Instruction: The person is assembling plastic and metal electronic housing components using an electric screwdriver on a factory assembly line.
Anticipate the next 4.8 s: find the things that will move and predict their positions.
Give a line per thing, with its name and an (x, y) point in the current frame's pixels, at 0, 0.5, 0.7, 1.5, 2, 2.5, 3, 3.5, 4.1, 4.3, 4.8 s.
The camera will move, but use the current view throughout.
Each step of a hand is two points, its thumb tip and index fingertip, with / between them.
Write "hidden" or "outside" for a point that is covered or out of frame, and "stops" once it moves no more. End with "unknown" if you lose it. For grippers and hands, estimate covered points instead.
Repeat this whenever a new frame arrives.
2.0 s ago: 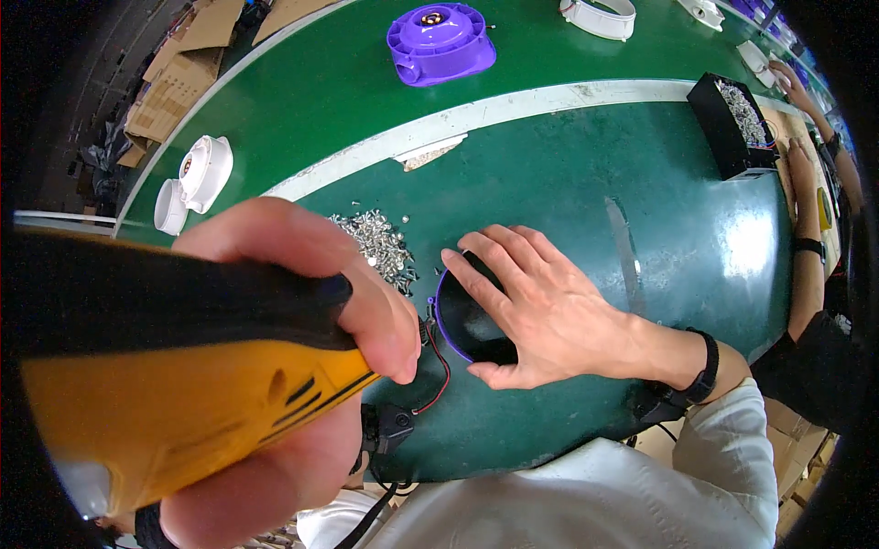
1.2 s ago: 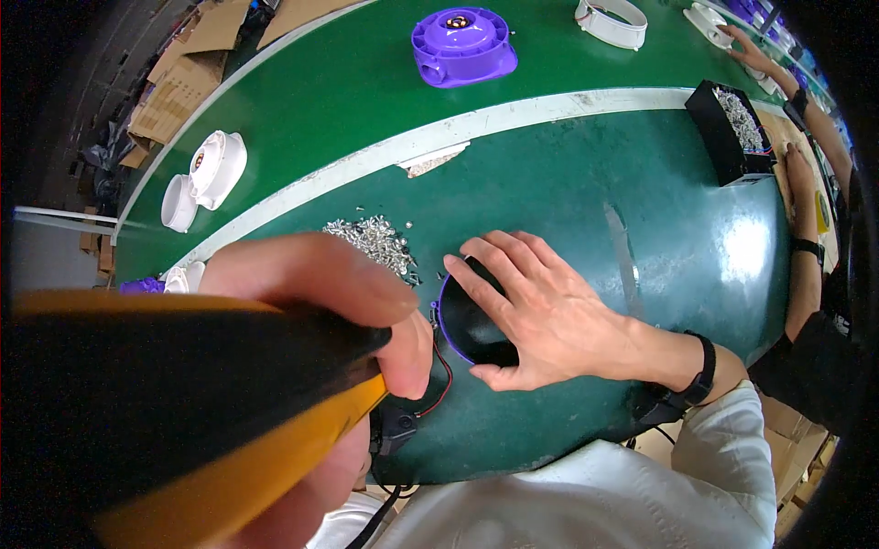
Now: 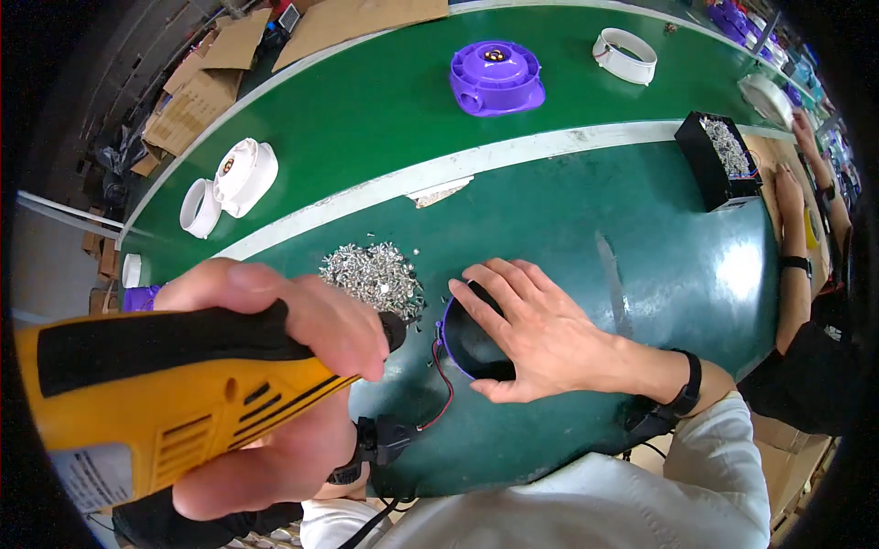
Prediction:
yellow electric screwdriver: (192, 391) (138, 443) (127, 457) (126, 501) (324, 341) (350, 312) (349, 306) (359, 303) (355, 311) (350, 313) (343, 314)
purple plastic ring with wire: (481, 331) (487, 186) (437, 114) (456, 76) stops
left hand: (185, 523)/(238, 248) (115, 521)/(82, 369) (112, 515)/(84, 384) unknown
right hand: (484, 377)/(470, 283) (465, 227)/(477, 110) (397, 137)/(425, 49) (361, 214)/(365, 208) (364, 190)/(326, 167) (317, 215)/(311, 236) (316, 189)/(302, 234) unknown

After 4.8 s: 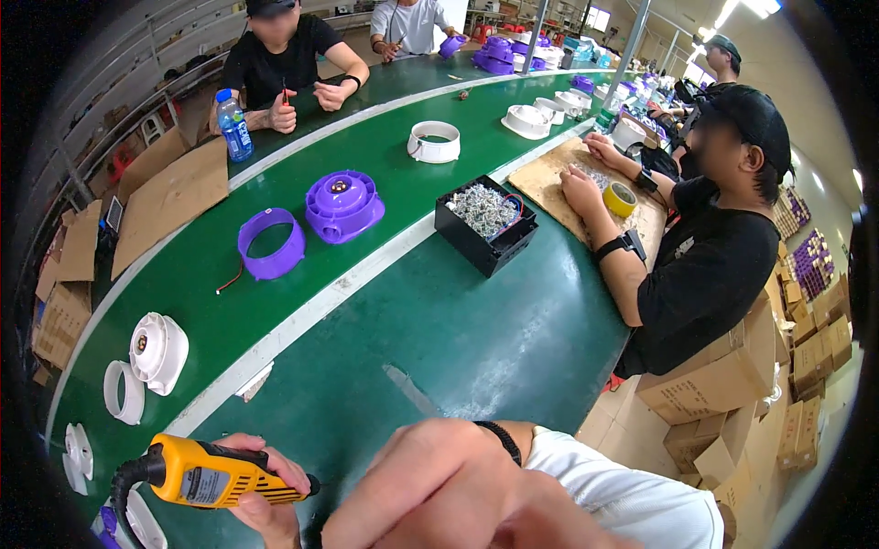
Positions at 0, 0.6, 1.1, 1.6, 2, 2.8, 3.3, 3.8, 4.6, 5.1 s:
yellow electric screwdriver: (224, 476) (218, 479) (209, 479) (200, 495) (255, 455) (306, 469) (280, 451) (311, 463) (120, 536) (138, 535)
white plastic ring: (124, 393) (124, 393) (124, 393) (124, 393) (124, 393) (147, 367) (155, 363) (265, 376) (298, 440) (290, 459)
left hand: (247, 502)/(246, 440) (238, 504)/(238, 443) (229, 499)/(234, 436) (231, 521)/(236, 455) (282, 508)/(268, 443) (336, 516)/(296, 457) (315, 498)/(276, 442) (344, 509)/(307, 460) unknown

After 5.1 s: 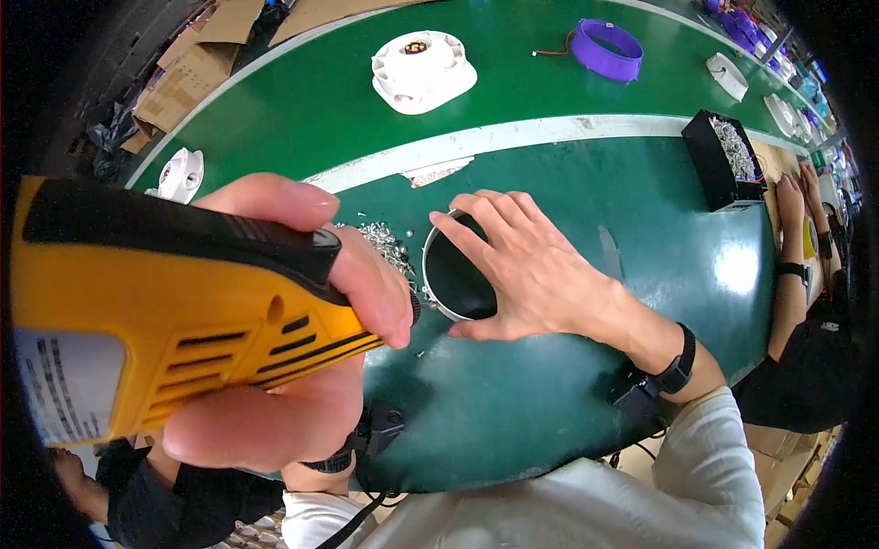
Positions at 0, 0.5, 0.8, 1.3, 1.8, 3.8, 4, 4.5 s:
yellow electric screwdriver: (192, 309) (219, 322) (222, 334) (219, 305) (198, 295) (381, 323) (374, 328) (356, 329)
white plastic ring: (463, 266) (466, 265) (467, 266) (465, 262) (469, 267) outside stops
left hand: (147, 457)/(290, 152) (162, 485)/(294, 160) (203, 523)/(309, 176) (216, 500)/(337, 212) (130, 432)/(258, 155) (430, 384)/(447, 271) (419, 386)/(442, 274) (387, 368)/(418, 254)
right hand: (468, 319)/(448, 213) (463, 321)/(454, 217) (462, 321)/(453, 217) (460, 319)/(451, 216) (468, 321)/(454, 217) outside outside outside

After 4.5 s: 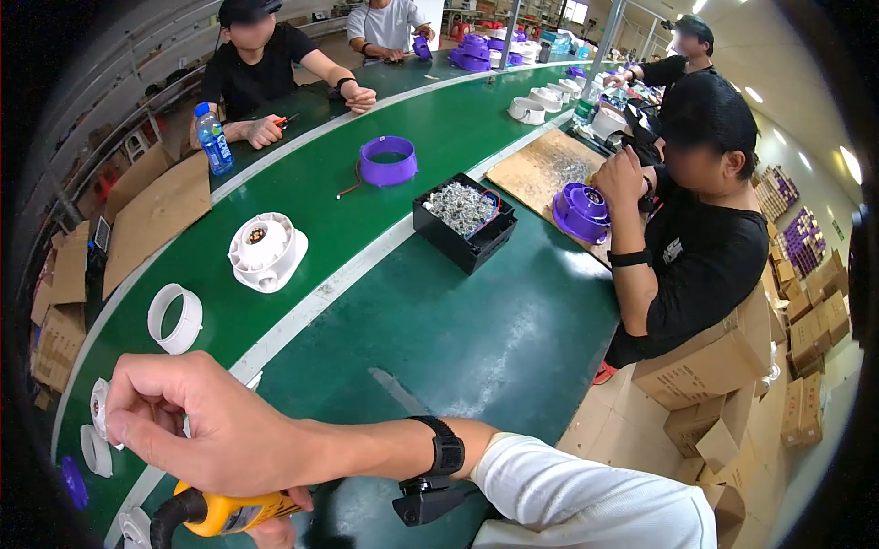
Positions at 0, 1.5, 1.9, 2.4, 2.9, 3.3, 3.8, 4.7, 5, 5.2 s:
yellow electric screwdriver: (236, 509) (233, 522) (234, 523) (234, 523) (231, 525) (236, 523) (233, 527) (316, 475) (292, 475) (278, 460)
left hand: (254, 523)/(251, 453) (241, 520)/(247, 455) (242, 520)/(246, 454) (240, 523)/(242, 455) (240, 533)/(234, 456) (248, 525)/(248, 453) (260, 522)/(260, 450) (340, 514)/(309, 461) (323, 517)/(286, 467) (287, 506)/(289, 458)

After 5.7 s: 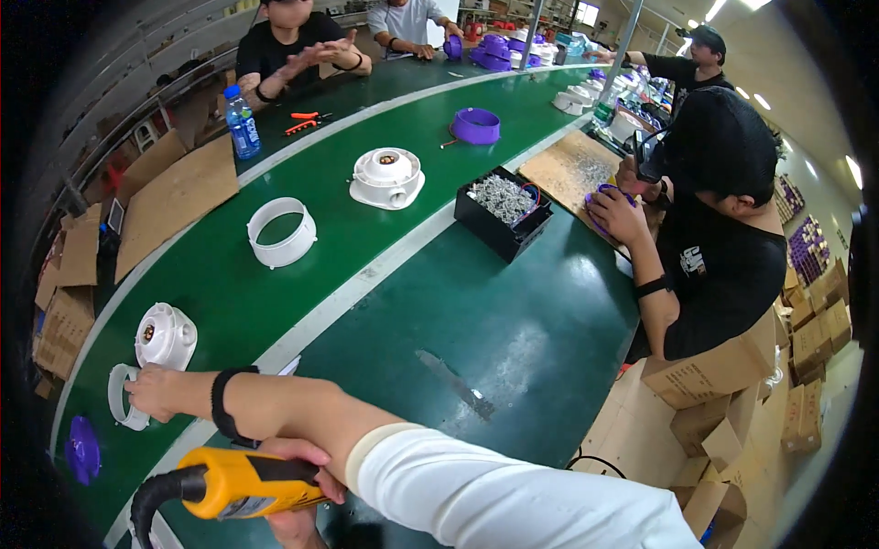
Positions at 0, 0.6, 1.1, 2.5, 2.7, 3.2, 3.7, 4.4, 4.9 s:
yellow electric screwdriver: (254, 484) (229, 482) (283, 491) (148, 504) (158, 498) (172, 493) (181, 486) (148, 496) (141, 504)
white plastic ring with wire: (129, 397) (137, 391) (125, 390) (320, 460) (329, 467) (331, 460) (335, 459) (332, 461) (331, 464)
left hand: (268, 518)/(307, 449) (243, 498)/(278, 445) (307, 520)/(328, 456) outside/(142, 429) outside/(147, 423) (152, 547)/(165, 417) (164, 541)/(183, 416) outside/(154, 419) outside/(157, 429)
right hand: (160, 412)/(149, 400) (158, 408)/(144, 393) (142, 402)/(144, 397) (349, 491)/(289, 421) (367, 495)/(297, 441) (355, 484)/(310, 433) (358, 482)/(315, 437) (365, 478)/(313, 441) (362, 483)/(310, 450)

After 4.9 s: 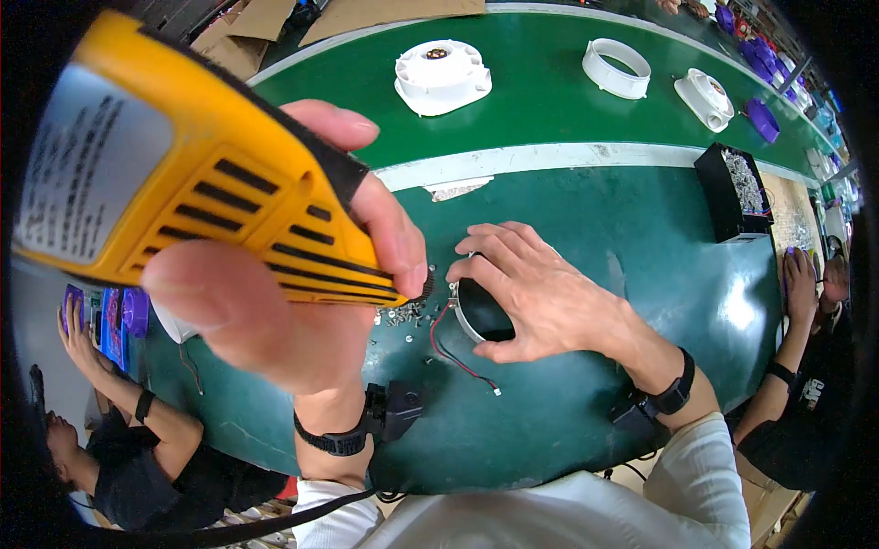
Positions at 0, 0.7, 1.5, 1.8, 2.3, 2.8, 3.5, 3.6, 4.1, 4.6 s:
yellow electric screwdriver: (206, 178) (292, 161) (195, 199) (168, 240) (145, 242) (131, 232) (82, 359) (88, 366) (113, 415) (160, 349)
white plastic ring with wire: (490, 298) (490, 299) (501, 292) (503, 289) (504, 288) (505, 288) (466, 121) (453, 90) stops
left hand: (114, 290)/(342, 95) (207, 211)/(431, 145) (127, 309)/(350, 115) (83, 347)/(271, 121) (83, 352)/(253, 113) (88, 347)/(264, 119) (68, 435)/(104, 249) (71, 444)/(100, 252) unknown
right hand: (486, 339)/(463, 271) (484, 341)/(467, 275) (484, 350)/(463, 282) (482, 352)/(463, 287) (480, 352)/(466, 289) (484, 358)/(454, 272) (435, 149)/(430, 40) (439, 227)/(429, 103) (408, 365)/(376, 269) (342, 116)/(327, 120)

